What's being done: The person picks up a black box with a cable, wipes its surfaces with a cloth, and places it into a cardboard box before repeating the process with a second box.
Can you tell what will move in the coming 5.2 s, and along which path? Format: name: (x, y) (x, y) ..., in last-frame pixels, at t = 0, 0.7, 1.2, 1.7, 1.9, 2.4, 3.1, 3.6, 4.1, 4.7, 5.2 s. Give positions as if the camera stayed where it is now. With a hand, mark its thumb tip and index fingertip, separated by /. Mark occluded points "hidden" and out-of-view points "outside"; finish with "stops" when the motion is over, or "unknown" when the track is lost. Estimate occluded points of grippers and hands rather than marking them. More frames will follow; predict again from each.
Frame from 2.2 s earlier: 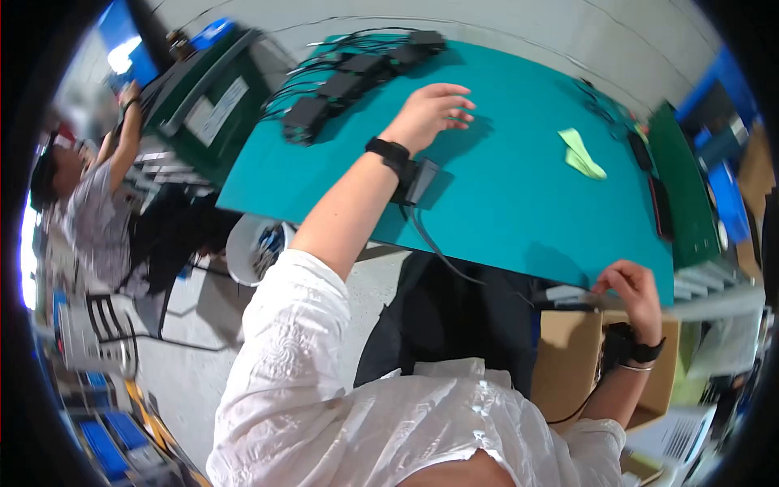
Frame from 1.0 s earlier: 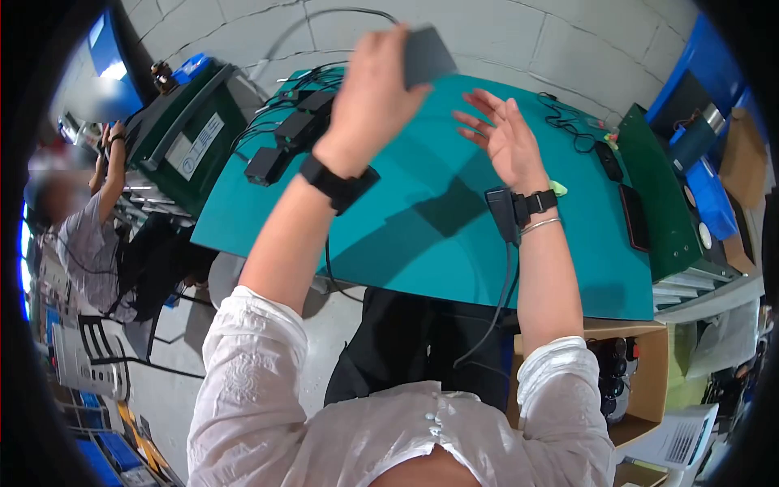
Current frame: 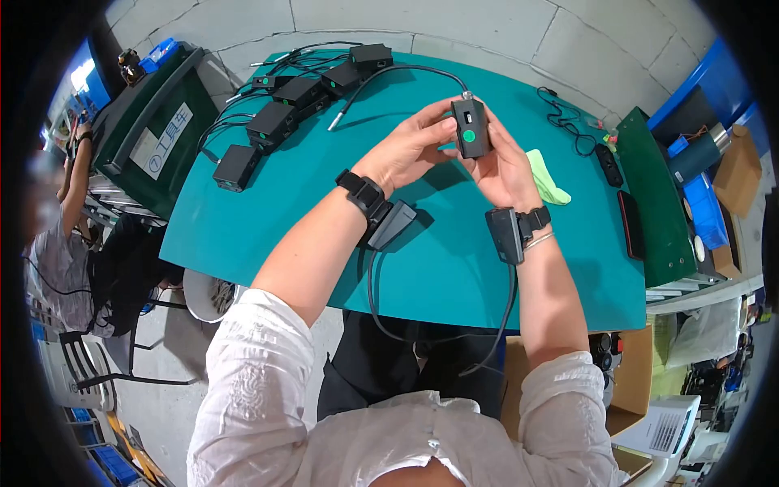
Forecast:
black box with cable: (470, 128) (466, 133) (457, 127) (459, 144) (441, 142) (431, 112) (425, 107) (427, 109) (454, 128) (443, 134) (448, 144)
light green cloth: (547, 180) (499, 115) (498, 132) (477, 136) (448, 126) (532, 139) (518, 125) (493, 159) (513, 131) (488, 109) (477, 120)
left hand: (454, 117)/(466, 105) (459, 122)/(458, 114) (438, 106)/(450, 114) (442, 111)/(458, 127) (426, 105)/(458, 120) (407, 101)/(449, 115) (407, 97)/(449, 92) (420, 92)/(427, 87) (457, 118)/(460, 98) (461, 140)/(458, 112) (461, 140)/(451, 101)
right hand: (495, 121)/(473, 102) (501, 131)/(494, 110) (495, 145)/(489, 131) (471, 151)/(463, 122) (471, 154)/(451, 129) (525, 136)/(514, 112) (516, 126)/(506, 111) (488, 130)/(481, 124) (505, 128)/(498, 101) (482, 136)/(471, 113) (471, 143)/(454, 124)

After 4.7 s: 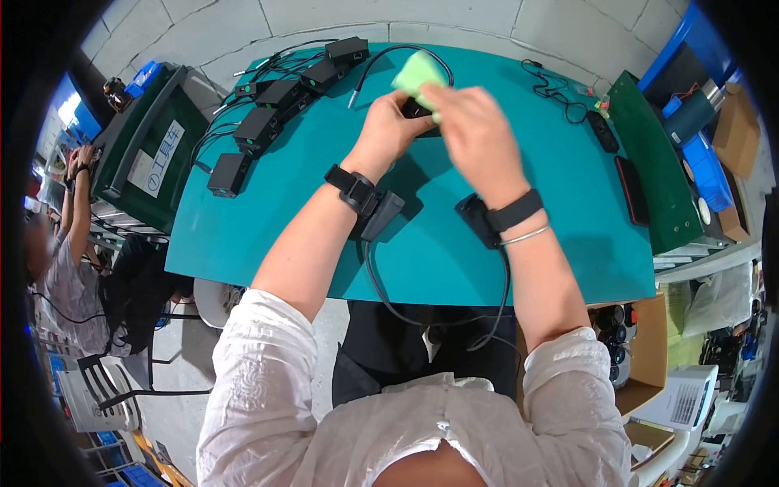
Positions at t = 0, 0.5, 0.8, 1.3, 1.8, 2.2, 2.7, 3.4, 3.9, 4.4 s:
black box with cable: (421, 116) (427, 126) (425, 112) (456, 120) (458, 105) (433, 86) (388, 67) (370, 93) (341, 103) (340, 101)
light green cloth: (420, 78) (420, 93) (484, 127) (519, 129) stops
left hand: (438, 120)/(433, 93) (439, 119)/(426, 83) (416, 93)/(421, 84) (434, 104)/(447, 89) (448, 107)/(441, 76) (406, 75)/(431, 79) (346, 63)/(401, 56) (350, 77)/(387, 82) (327, 96)/(355, 90) (319, 98)/(343, 91)
right hand: (456, 112)/(441, 91) (448, 121)/(427, 104) (501, 113)/(490, 110) (474, 108)/(457, 106) (478, 99)/(463, 107) (479, 95)/(467, 106) (486, 90)/(458, 86) (539, 87)/(531, 80) (510, 87)/(504, 81) (500, 91)/(493, 88)

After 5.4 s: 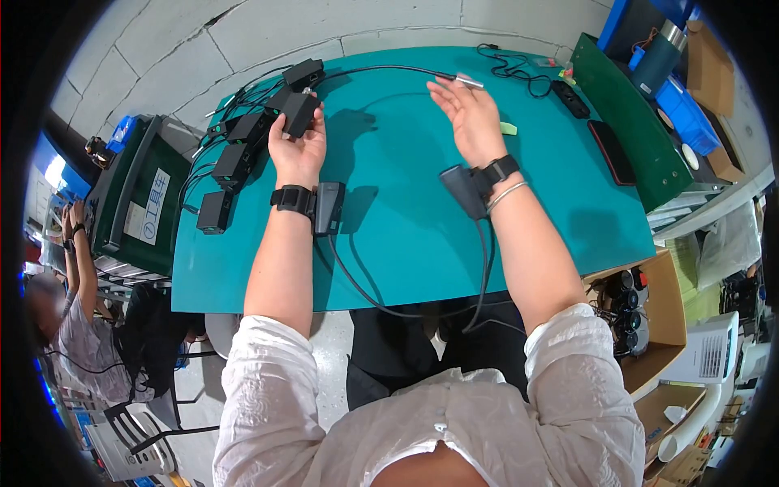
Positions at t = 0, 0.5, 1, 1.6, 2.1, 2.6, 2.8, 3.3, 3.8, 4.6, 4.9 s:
black box with cable: (298, 114) (379, 100) (432, 114) (463, 110) (448, 113) (432, 106) (432, 110) (397, 116) (360, 105) (371, 98) (324, 90)
left hand: (282, 117)/(301, 101) (382, 110)/(377, 93) (367, 114)/(374, 101) (333, 89)/(346, 76) (345, 91)/(354, 79) (280, 99)/(311, 85) (288, 102)/(320, 91) (382, 101)/(386, 81) (319, 86)/(373, 98) (344, 84)/(380, 84) (283, 92)/(343, 80)
right hand: (452, 82)/(447, 79) (389, 104)/(398, 104) (429, 104)/(418, 90) (443, 114)/(451, 88) (430, 113)/(447, 87) (429, 107)/(419, 77) (428, 121)/(415, 74) (396, 110)/(397, 83) (393, 123)/(383, 89) (404, 115)/(389, 80) (417, 99)/(416, 75)

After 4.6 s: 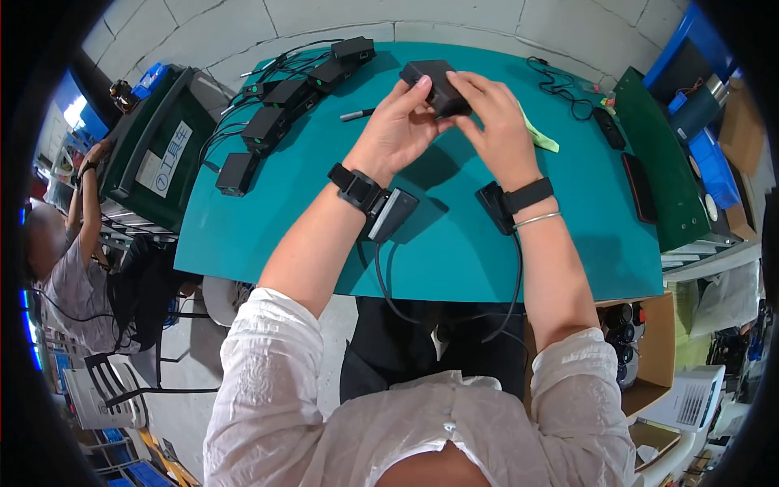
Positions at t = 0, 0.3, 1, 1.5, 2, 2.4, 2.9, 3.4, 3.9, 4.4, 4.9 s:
black box with cable: (435, 88) (385, 69) (334, 65) (319, 79) (344, 74) (345, 75) (360, 66) (365, 66) (391, 83) (414, 74) (448, 120)
left hand: (410, 68)/(444, 76) (342, 62)/(406, 63) (308, 61)/(354, 43) (307, 81)/(342, 65) (333, 74)/(363, 65) (325, 77)/(355, 66) (327, 69)/(356, 64) (332, 69)/(357, 64) (373, 100)/(384, 45) (416, 108)/(392, 42) (358, 67)/(387, 53)
right hand: (463, 113)/(457, 75) (477, 99)/(479, 76) (487, 94)/(482, 85) (539, 93)/(502, 75) (595, 109)/(549, 68) (588, 96)/(535, 60) (556, 82)/(510, 65) (537, 84)/(504, 67) (491, 116)/(492, 74) (465, 92)/(470, 72) (456, 145)/(442, 94)

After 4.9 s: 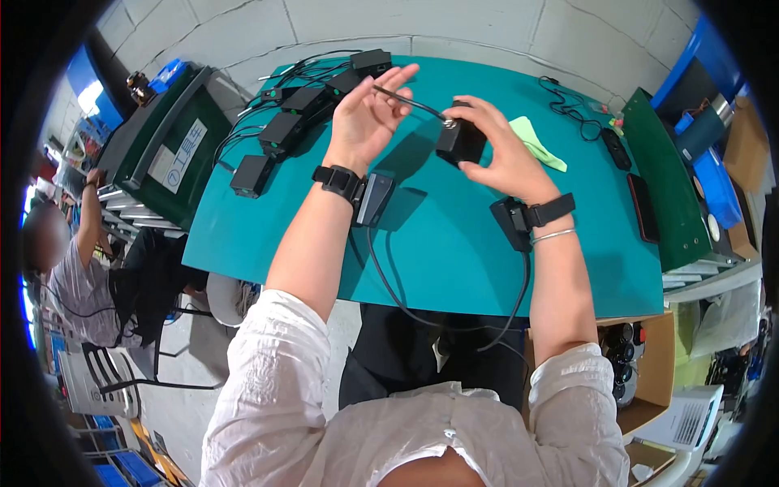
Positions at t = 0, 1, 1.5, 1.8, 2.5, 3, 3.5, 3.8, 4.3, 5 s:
black box with cable: (461, 136) (476, 125) (479, 128) (486, 128) (459, 142) (442, 123) (446, 127) (456, 132) (455, 120) (440, 178)
left hand: (378, 81)/(405, 68) (402, 84)/(405, 69) (422, 86)/(427, 77) (419, 86)/(427, 80) (457, 112)/(448, 103) (418, 104)/(420, 110) (436, 115)/(434, 94) (452, 140)/(452, 99) (457, 130)/(456, 82) (449, 155)/(461, 116)
right hand: (467, 161)/(456, 112) (470, 132)/(492, 102) (498, 108)/(475, 118) (509, 102)/(477, 120) (463, 121)/(473, 142) (482, 115)/(470, 117) (487, 112)/(478, 104) (476, 119)/(468, 109) (492, 113)/(481, 102) (494, 123)/(474, 115)

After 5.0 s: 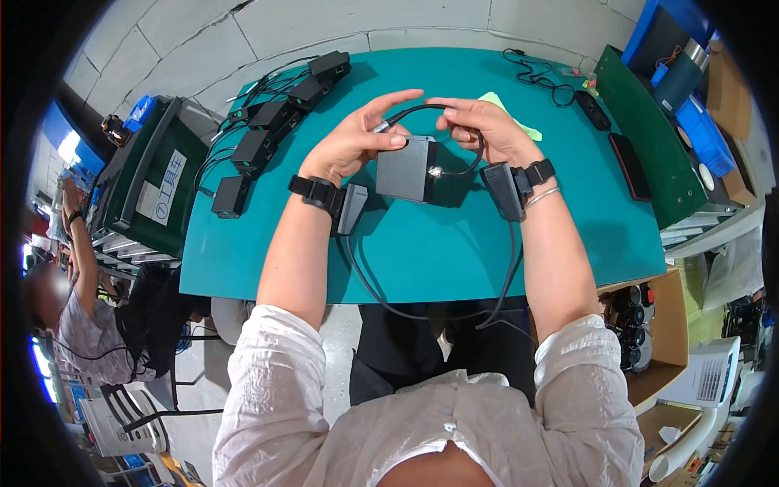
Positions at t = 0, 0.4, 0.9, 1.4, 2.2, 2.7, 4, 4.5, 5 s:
black box with cable: (405, 168) (405, 136) (384, 116) (371, 107) (407, 110) (410, 114) (449, 140) (475, 126) (468, 115)
left hand: (408, 144)/(417, 103) (394, 112)/(398, 98) (362, 99)/(373, 98) (348, 99)/(350, 107) (392, 102)/(400, 115) (397, 104)/(401, 119) (318, 93)/(338, 92) (333, 82)/(344, 76) (348, 85)/(366, 75)
right hand: (452, 103)/(432, 99) (504, 85)/(507, 71) (539, 88)/(532, 86) (538, 92)/(544, 88) (454, 105)/(446, 112) (449, 114)/(444, 121) (458, 171)/(422, 122) (470, 146)/(477, 102) (446, 106)/(471, 98)

